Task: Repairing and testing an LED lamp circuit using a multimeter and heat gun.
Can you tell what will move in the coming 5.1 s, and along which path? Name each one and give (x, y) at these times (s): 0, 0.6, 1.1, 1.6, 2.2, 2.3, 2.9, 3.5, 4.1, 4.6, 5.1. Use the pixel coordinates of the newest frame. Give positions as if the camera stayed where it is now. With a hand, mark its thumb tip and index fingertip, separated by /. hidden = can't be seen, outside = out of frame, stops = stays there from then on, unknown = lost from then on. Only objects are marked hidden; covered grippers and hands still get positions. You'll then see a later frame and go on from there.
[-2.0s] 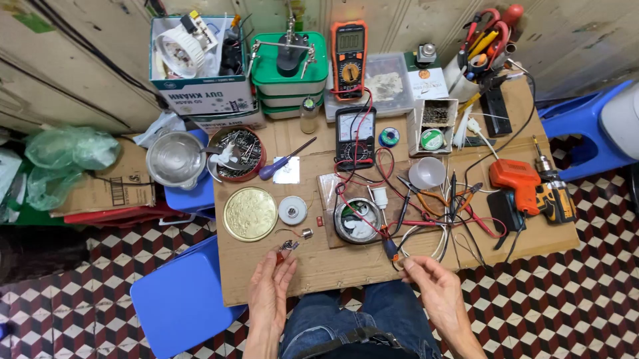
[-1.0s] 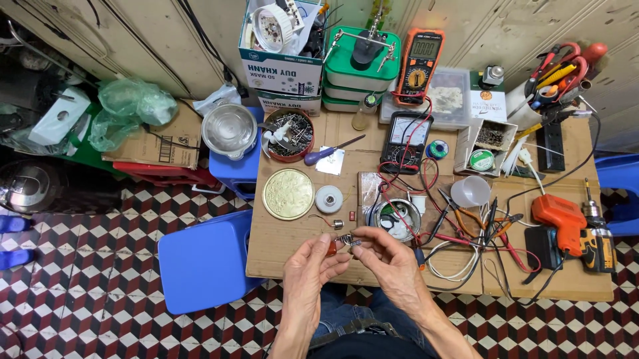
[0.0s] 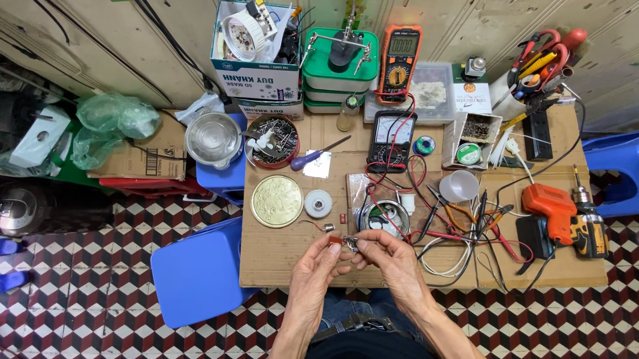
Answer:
small LED driver circuit board with red capacitor: (343, 241) (320, 248) (318, 247) (322, 243) (334, 247) (336, 250) (284, 251) (276, 272) (320, 240) (364, 219) (375, 198)
metal bulb screw base with wires: (329, 227) (329, 227) (329, 227) (329, 227) (329, 227) (329, 227) (329, 227) (340, 229) (356, 232) (399, 233) (400, 229)
left hand: (335, 246)/(341, 236) (313, 251)/(317, 242) (309, 252)/(313, 242) (313, 250)/(318, 238) (324, 251)/(330, 242) (326, 254)/(331, 242) (276, 255)/(280, 247) (265, 278)/(268, 267) (305, 243)/(310, 226) (352, 210)/(358, 200) (372, 195)/(379, 188)
right hand: (363, 243)/(355, 240) (355, 252)/(348, 248) (359, 255)/(352, 252) (365, 255)/(357, 252) (361, 248)/(349, 245) (360, 252)/(349, 247) (357, 264)/(353, 260) (323, 235)/(323, 219) (355, 244)/(353, 222) (399, 246)/(397, 217) (402, 242)/(399, 211)

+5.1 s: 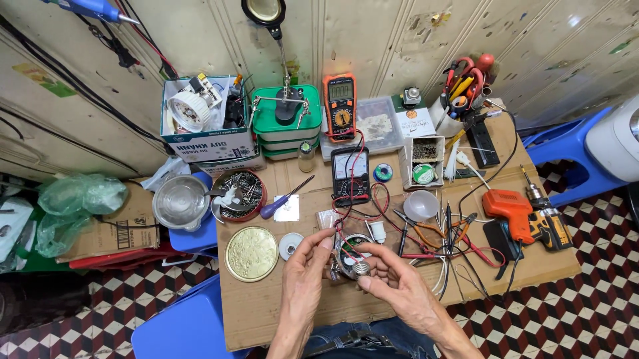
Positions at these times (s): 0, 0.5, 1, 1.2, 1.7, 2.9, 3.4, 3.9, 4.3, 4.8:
small LED driver circuit board with red capacitor: (330, 242) (327, 234) (333, 231) (333, 232) (334, 241) (319, 246) (323, 247) (326, 248) (340, 250) (346, 250)
metal bulb screw base with wires: (360, 267) (362, 279) (357, 281) (359, 280) (359, 282) (361, 275) (356, 287) (351, 289) (345, 286) hidden
left hand: (326, 242)/(334, 232) (318, 231)/(323, 218) (326, 234)/(332, 223) (326, 236)/(332, 224) (326, 241)/(336, 229) (313, 248)/(319, 237) (315, 247)/(325, 233) (328, 250)/(329, 237) (343, 258)/(342, 237) (350, 258)/(342, 232)
right hand: (362, 282)/(356, 250) (366, 291)/(355, 269) (363, 286)/(350, 270) (364, 288)/(352, 268) (360, 299)/(358, 264) (360, 293)/(362, 265) (360, 301)/(353, 278) (361, 302)/(352, 279) (357, 264)/(356, 252) (361, 253)/(358, 247)

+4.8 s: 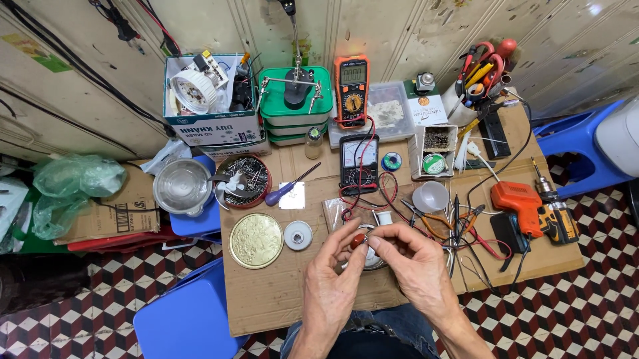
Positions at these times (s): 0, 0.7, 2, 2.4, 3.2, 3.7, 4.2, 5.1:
left hand: (365, 249)/(356, 221) (370, 251)/(364, 226) (370, 251)/(363, 235) (366, 247)/(359, 234) (366, 249)/(360, 235) (367, 251)/(361, 236) (347, 241)/(349, 228) (359, 247)/(352, 228)
right hand: (375, 243)/(371, 237) (381, 244)/(375, 239) (384, 242)/(376, 243) (384, 240)/(375, 243) (380, 239)/(373, 242) (381, 241)/(374, 244) (397, 242)/(384, 242) (379, 257)/(367, 253)

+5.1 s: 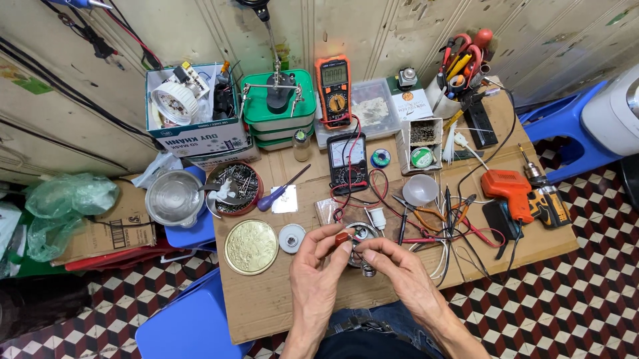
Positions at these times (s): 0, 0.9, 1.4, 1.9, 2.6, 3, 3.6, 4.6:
small LED driver circuit board with red capacitor: (346, 238) (340, 237) (339, 233) (358, 244) (363, 243) (364, 244) (368, 244) (350, 236)
metal bulb screw base with wires: (367, 268) (342, 279) hidden hidden hidden hidden (406, 261) hidden
left hand: (346, 246)/(339, 228) (339, 238)/(332, 220) (343, 241)/(339, 223) (362, 254)/(356, 236) (366, 254)/(361, 239) (366, 254)/(360, 241) (370, 254)/(363, 239) (352, 243)/(346, 232)
right hand: (368, 255)/(357, 251) (342, 265)/(338, 252) (369, 272)/(357, 265) (377, 248)/(368, 242) (379, 245)/(371, 239) (379, 246)/(373, 238) (380, 248)/(382, 234) (362, 238)/(357, 234)

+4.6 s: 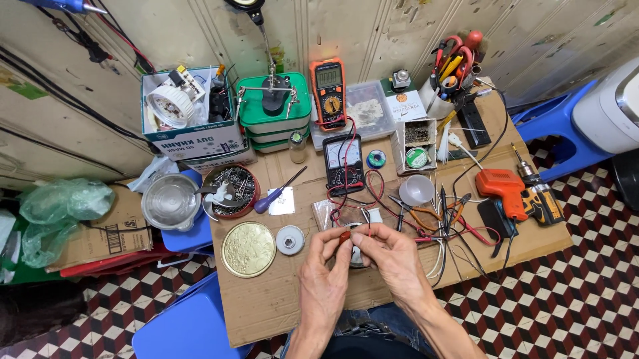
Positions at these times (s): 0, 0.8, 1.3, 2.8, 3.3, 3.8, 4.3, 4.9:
small LED driver circuit board with red capacitor: (346, 236) (375, 213) hidden (426, 187) (432, 185) (433, 186) (421, 188) (418, 188)
left hand: (348, 244)/(342, 233) (373, 214)/(368, 207) (379, 199)/(378, 194) (427, 196)/(419, 185) (435, 191)/(428, 182) (430, 191)/(427, 183) (418, 188)/(412, 183) (423, 193)/(411, 183)
right hand: (358, 239)/(353, 235) (381, 215)/(386, 212) (395, 212)/(397, 212) (440, 184)/(430, 186) (445, 184)/(434, 185) (454, 182)/(441, 179) (447, 194)/(444, 191) (438, 199)/(444, 205)

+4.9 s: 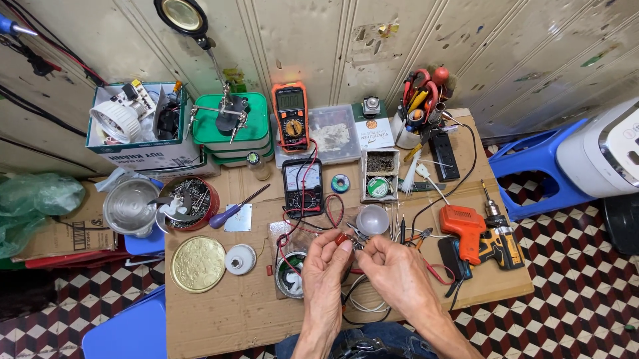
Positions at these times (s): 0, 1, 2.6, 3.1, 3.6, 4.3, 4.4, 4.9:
small LED driver circuit board with red capacitor: (344, 239) (316, 237) hidden hidden hidden hidden hidden (351, 266)
metal bulb screw base with wires: (359, 246) (363, 261) hidden hidden hidden (343, 281) (347, 289) hidden
thin red heat-shrink tube: hidden hidden hidden hidden hidden (354, 180) (362, 185) (396, 225)
left hand: (346, 246)/(341, 232) (323, 239)/(311, 227) unknown
right hand: (361, 254)/(369, 260) (369, 256)/(363, 246) (421, 137)/(423, 129) (420, 107)/(419, 100) (425, 111)/(423, 114) (405, 198)/(398, 196) (388, 228)/(382, 226) (383, 249)/(375, 248)

